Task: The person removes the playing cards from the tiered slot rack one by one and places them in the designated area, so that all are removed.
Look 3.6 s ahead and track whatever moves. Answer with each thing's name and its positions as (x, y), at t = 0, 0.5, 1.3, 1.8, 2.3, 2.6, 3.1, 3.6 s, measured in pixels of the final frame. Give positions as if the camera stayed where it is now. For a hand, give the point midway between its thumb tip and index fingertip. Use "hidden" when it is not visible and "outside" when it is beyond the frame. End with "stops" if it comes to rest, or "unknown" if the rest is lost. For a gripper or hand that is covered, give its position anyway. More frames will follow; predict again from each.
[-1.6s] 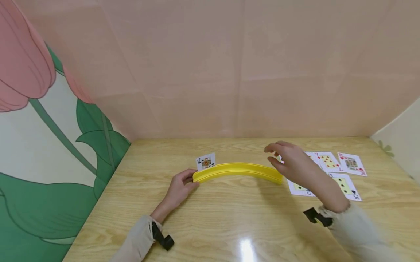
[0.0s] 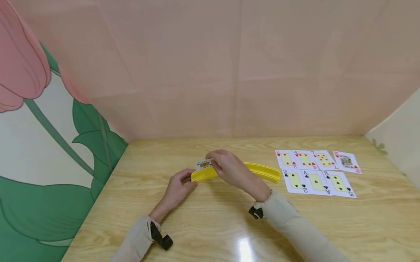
jack of spades playing card: (205, 164) (205, 164) (206, 162) (208, 155) (211, 150) (216, 150) (230, 156) hidden
right hand: (216, 161) (217, 162) (218, 159) (221, 153) (224, 149) (230, 139) (244, 154) unknown

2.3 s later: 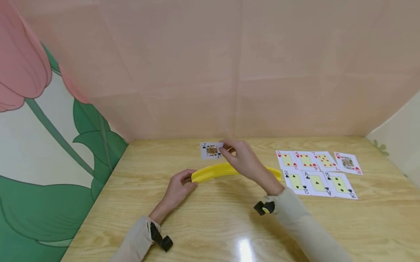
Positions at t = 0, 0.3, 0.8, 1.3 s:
jack of spades playing card: (212, 151) (216, 151) (231, 156) hidden
right hand: (225, 149) (231, 139) (245, 154) unknown

